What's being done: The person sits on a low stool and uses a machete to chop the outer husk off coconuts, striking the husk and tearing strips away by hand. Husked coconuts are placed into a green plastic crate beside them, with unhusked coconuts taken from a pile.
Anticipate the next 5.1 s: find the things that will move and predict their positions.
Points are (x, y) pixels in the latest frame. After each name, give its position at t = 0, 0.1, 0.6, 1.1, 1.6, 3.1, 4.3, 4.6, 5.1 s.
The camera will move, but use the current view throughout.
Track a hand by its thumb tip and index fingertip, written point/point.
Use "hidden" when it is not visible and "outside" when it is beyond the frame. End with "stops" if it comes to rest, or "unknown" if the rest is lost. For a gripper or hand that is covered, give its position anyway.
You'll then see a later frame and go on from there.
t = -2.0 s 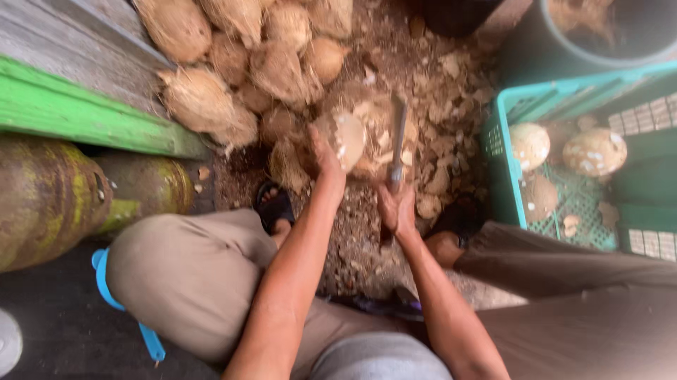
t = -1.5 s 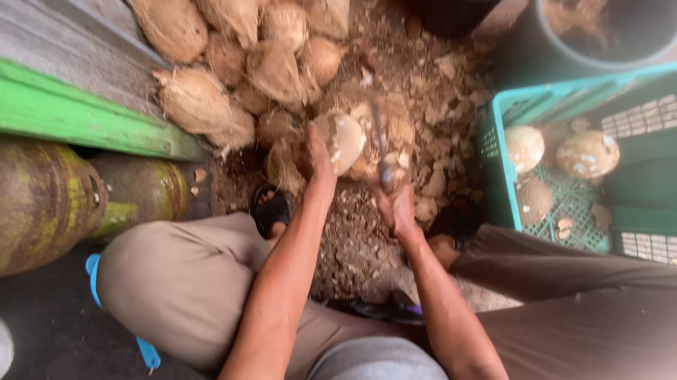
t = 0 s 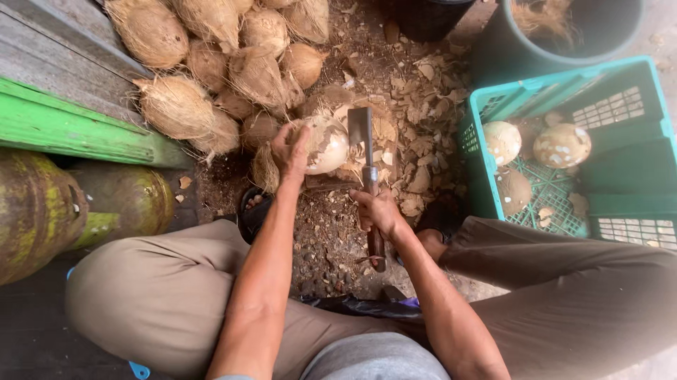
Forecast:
machete with wooden handle: (369, 179) (369, 179) (365, 186) (365, 176) (368, 183) (368, 162) (376, 161) (368, 177) (373, 173)
left hand: (307, 122)/(303, 126) (309, 124)/(308, 127) (307, 122)/(306, 124) (305, 118)/(302, 126) (312, 123)/(297, 121) (311, 115)/(311, 127) (313, 114)/(303, 117) (311, 112)/(305, 117) (304, 109)/(304, 122)
right hand: (353, 191)/(362, 201) (354, 191)/(363, 200) (349, 197)/(352, 204) (347, 185)/(351, 197) (355, 188)/(364, 198) (357, 177)/(366, 193) (356, 173)/(366, 192) (354, 186)/(363, 198) (360, 180)/(364, 193)

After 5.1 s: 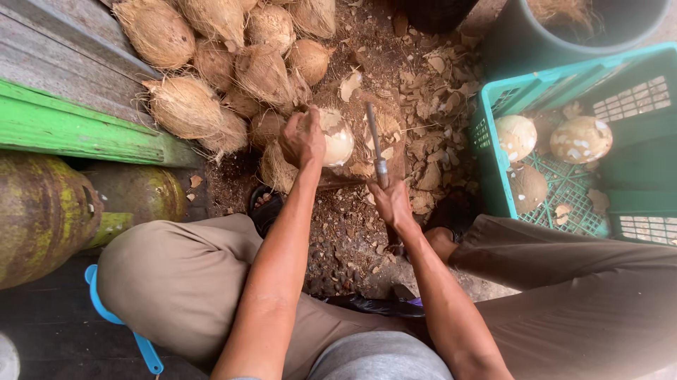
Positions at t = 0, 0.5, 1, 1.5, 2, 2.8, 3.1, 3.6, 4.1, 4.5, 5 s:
partly shelled coconut: (326, 137) (324, 139) (325, 143) (325, 140) (323, 144) (322, 143) (322, 143) (321, 142) (305, 156) (330, 149) (327, 148)
machete with wooden handle: (382, 171) (372, 170) (378, 180) (371, 182) (405, 143) (378, 149) (374, 176) (370, 179) (366, 180) (379, 172) (373, 177)
left hand: (311, 108)/(311, 121) (312, 109)/(310, 119) (314, 110)/(309, 115) (314, 107)/(311, 110) (311, 112)/(311, 121) (310, 115)/(311, 120) (306, 107)/(307, 113) (310, 112)/(309, 117) (280, 132)/(280, 133) (316, 121)/(312, 129) (313, 122)/(311, 135)
right hand: (368, 179)/(373, 191) (358, 182)/(369, 199) (363, 185)/(370, 194) (357, 188)/(370, 206) (387, 159)/(393, 173) (365, 169)/(373, 184) (362, 167)/(369, 169) (355, 184)/(362, 198) (353, 193)/(360, 204) (371, 181)/(377, 195) (364, 188)/(373, 201)

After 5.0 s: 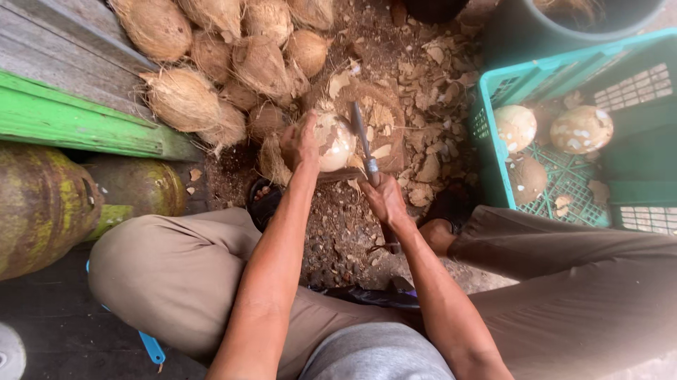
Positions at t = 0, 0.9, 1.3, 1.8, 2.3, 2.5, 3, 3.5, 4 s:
machete with wooden handle: (373, 170) (374, 175) (400, 141) (396, 150) (373, 162) (392, 143) (389, 150) (375, 167) (377, 158)
left hand: (313, 115)/(311, 128) (295, 118)/(303, 125) (308, 109)/(307, 126) (314, 101)/(310, 119) (318, 102)/(314, 119) (321, 103)/(313, 120) (315, 103)/(308, 120) stops
right hand: (364, 181)/(374, 194) (364, 185)/(372, 198) (380, 159)/(389, 179) (371, 160)/(378, 175) (366, 172)/(370, 181) (374, 162)/(380, 179) (364, 160)/(369, 175) (359, 178)/(362, 179) (360, 171)/(368, 183)

